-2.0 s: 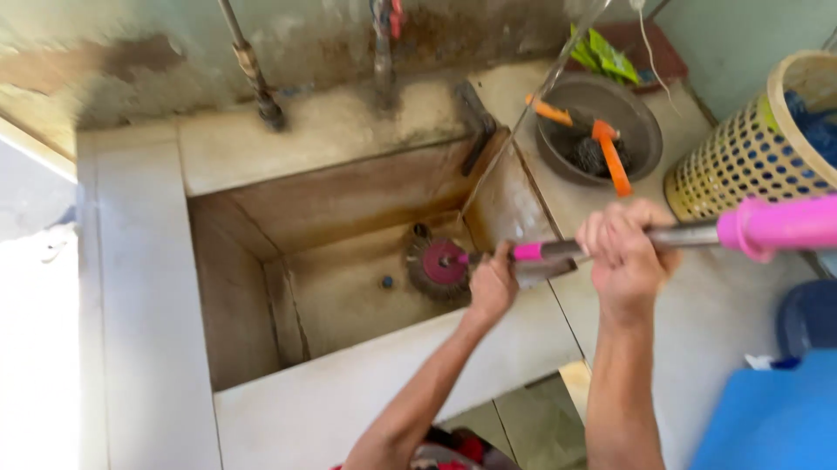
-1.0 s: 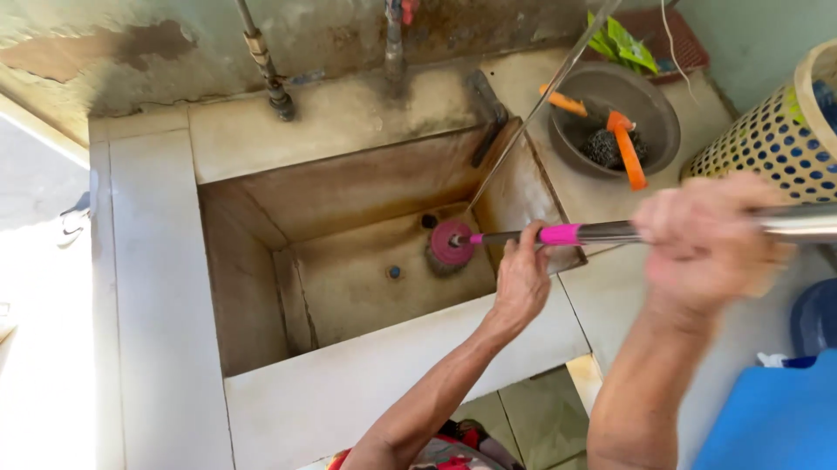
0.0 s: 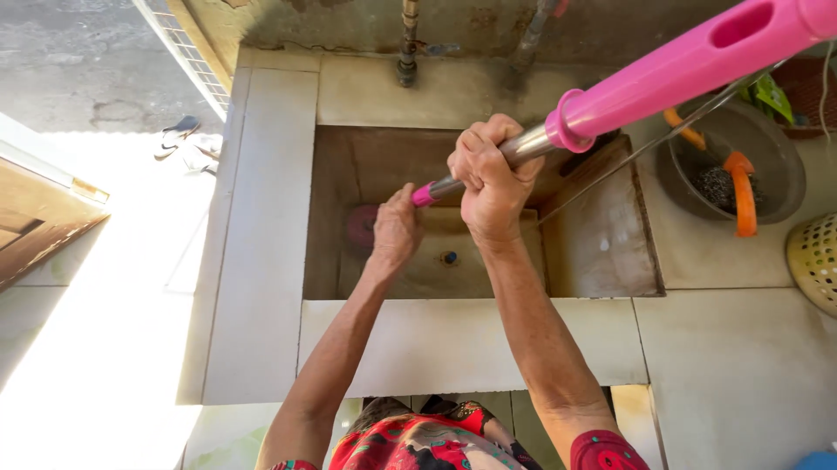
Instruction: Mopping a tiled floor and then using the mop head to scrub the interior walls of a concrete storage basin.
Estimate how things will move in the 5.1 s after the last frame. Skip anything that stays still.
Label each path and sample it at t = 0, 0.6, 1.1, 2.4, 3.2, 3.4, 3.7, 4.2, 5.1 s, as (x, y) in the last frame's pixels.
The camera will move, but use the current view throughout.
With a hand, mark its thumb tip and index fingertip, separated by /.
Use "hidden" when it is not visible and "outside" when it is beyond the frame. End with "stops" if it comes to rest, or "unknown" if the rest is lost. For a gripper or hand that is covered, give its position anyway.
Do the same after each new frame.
pink spin mop with metal handle: (425, 195) (455, 209) (573, 199) (386, 199) (489, 173) (392, 145) (305, 197) (262, 233) (373, 177)
left hand: (420, 204)/(415, 190) (455, 224)/(436, 221) (562, 217)/(553, 203) (410, 193)/(397, 198) (503, 185)/(500, 179) (397, 176)/(401, 170) (238, 153)/(257, 171) (150, 128)/(166, 164) (356, 121)/(349, 152)
right hand: (470, 138)/(491, 160) (506, 87)/(533, 125) (637, 95)/(651, 135) (378, 120)/(402, 155) (510, 91)/(518, 134) (386, 138)/(394, 119) (354, 206)/(353, 192) (292, 236)/(285, 240) (384, 175)/(386, 177)

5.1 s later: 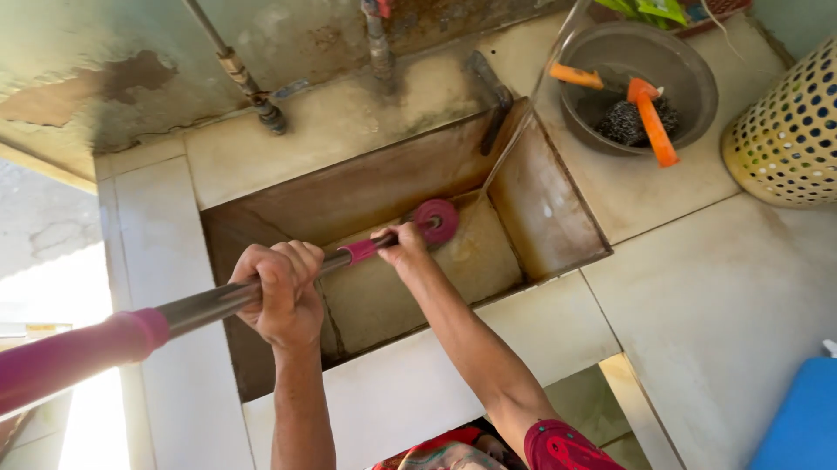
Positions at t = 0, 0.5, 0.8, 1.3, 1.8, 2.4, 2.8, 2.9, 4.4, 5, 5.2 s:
pink spin mop with metal handle: (358, 251) (384, 238) (439, 235) (382, 245) (375, 265) (242, 311) (284, 311) (331, 291) (329, 299) (392, 271) (362, 273)
left hand: (273, 263)/(283, 283) (270, 160)/(287, 200) (419, 150)/(413, 172) (303, 241)/(310, 275) (282, 180)/(298, 217) (98, 273)/(118, 306) (127, 331)/(149, 362) (192, 298)/(216, 329) (179, 307)/(197, 345) (301, 262)/(311, 291) (259, 287)/(281, 313)
right hand: (387, 226)/(390, 227) (428, 240)/(427, 237) (465, 238)/(457, 233) (415, 223)/(418, 225) (412, 267)/(409, 263) (290, 296)/(289, 295) (341, 275)/(341, 276) (383, 259)/(384, 261) (396, 265)/(385, 271) (440, 246)/(432, 250) (405, 239)/(401, 242)

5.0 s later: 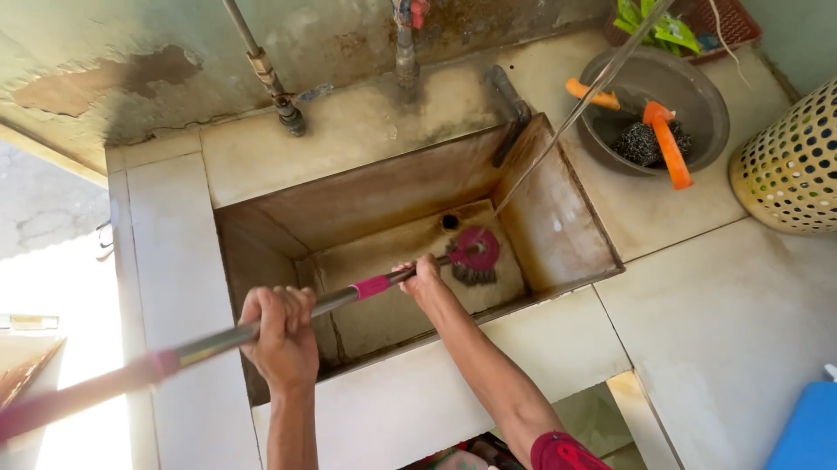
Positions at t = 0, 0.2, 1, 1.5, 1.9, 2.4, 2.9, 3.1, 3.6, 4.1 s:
pink spin mop with metal handle: (371, 287) (340, 289) (313, 326) (402, 323) (444, 323) (460, 277) (426, 291) (407, 302) (409, 310) (418, 304)
left hand: (269, 289)/(279, 319) (221, 316)/(246, 343) (151, 442)/(153, 446) (395, 359)/(389, 330) (427, 356)/(426, 334) (453, 303)/(452, 286) (403, 343)/(401, 318) (375, 368)/(373, 339) (383, 380)/(378, 347) (402, 370)/(388, 345)
right hand: (424, 257)/(416, 261) (388, 249)/(383, 253) (385, 273)/(383, 278) (400, 305)/(401, 317) (463, 300)/(456, 291) (482, 247)/(476, 236) (489, 207)/(473, 204) (498, 232)/(474, 232) (522, 179)/(503, 184) (522, 161)/(504, 165)

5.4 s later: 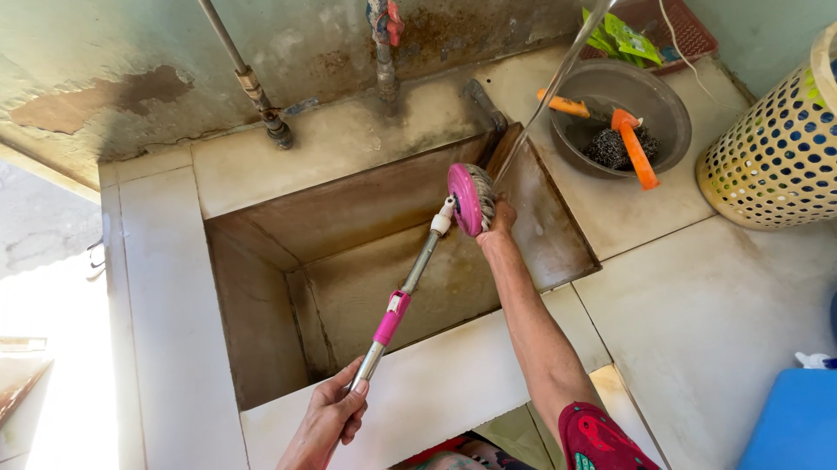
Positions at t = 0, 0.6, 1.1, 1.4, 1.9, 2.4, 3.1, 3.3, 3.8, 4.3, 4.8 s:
pink spin mop with metal handle: (391, 320) (401, 327) (379, 320) (371, 336) (374, 337) (369, 320) (358, 319) (358, 320) (352, 307) (354, 318) (312, 364)
left hand: (367, 386)/(366, 362) (377, 393)/(378, 366) (351, 394)/(342, 356) (297, 398)/(324, 353) (316, 387)/(311, 373) (324, 368)/(312, 344) (314, 368)/(297, 351) (314, 360)/(304, 357) (313, 354)/(298, 335) (318, 372)/(302, 352) (262, 423)/(249, 409)
right hand: (515, 188)/(487, 187) (507, 192)/(492, 201) (510, 206)/(478, 212) (498, 182)/(463, 201) (523, 199)/(516, 217) (496, 231)/(484, 216) (491, 217)/(480, 212) (494, 234)/(489, 211) (486, 200)/(468, 200) (486, 203)/(462, 211) (458, 244)/(444, 243)

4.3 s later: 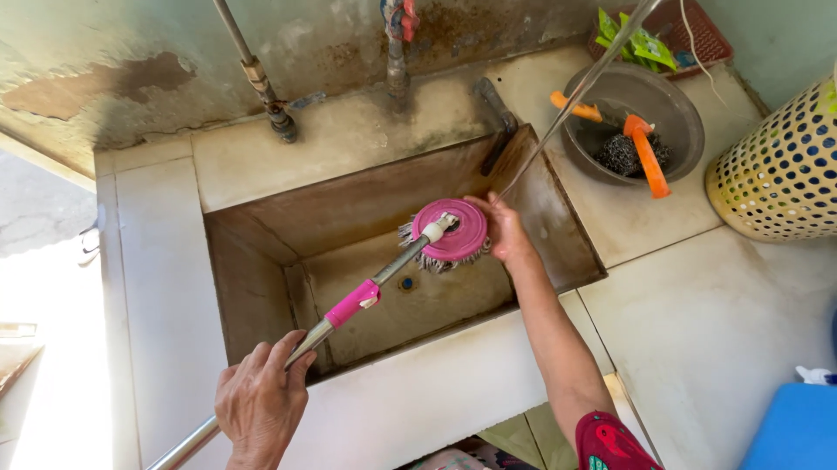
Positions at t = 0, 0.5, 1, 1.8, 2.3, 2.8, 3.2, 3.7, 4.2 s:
pink spin mop with metal handle: (352, 303) (306, 346) (241, 377) (241, 349) (278, 353) (275, 347) (272, 353) (274, 370) (263, 373)
left hand: (314, 357)/(298, 335) (254, 405)/(241, 389) (175, 445)/(164, 426) (206, 411)/(194, 395) (242, 419)/(230, 400) (235, 408)/(226, 392) (238, 413)/(245, 406) (230, 434)/(236, 425) (227, 435)/(213, 412)
right hand: (491, 193)/(466, 200) (460, 233)/(446, 231) (407, 226)/(376, 239) (432, 247)/(421, 241) (419, 232)/(408, 221) (410, 210)/(397, 203) (412, 241)/(383, 238) (409, 217)/(395, 207) (410, 225)/(395, 212)

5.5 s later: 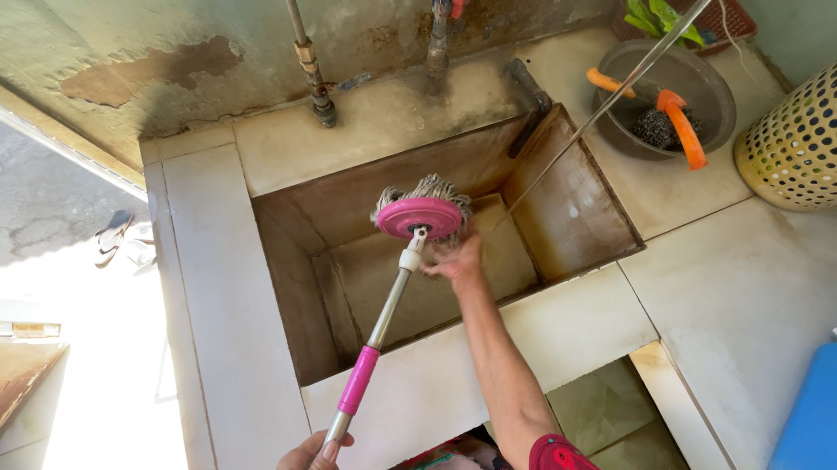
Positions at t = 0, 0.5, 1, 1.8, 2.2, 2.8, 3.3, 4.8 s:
pink spin mop with metal handle: hidden (368, 383) (359, 387) (360, 362) (381, 366) (372, 372) (376, 372) (464, 401)
right hand: (476, 217)/(451, 225) (465, 203)/(445, 196) (463, 200)/(446, 196) (452, 249)/(408, 236) (451, 231)/(431, 215) (450, 223)/(431, 208) (432, 212)/(404, 199) (562, 408)/(554, 388)

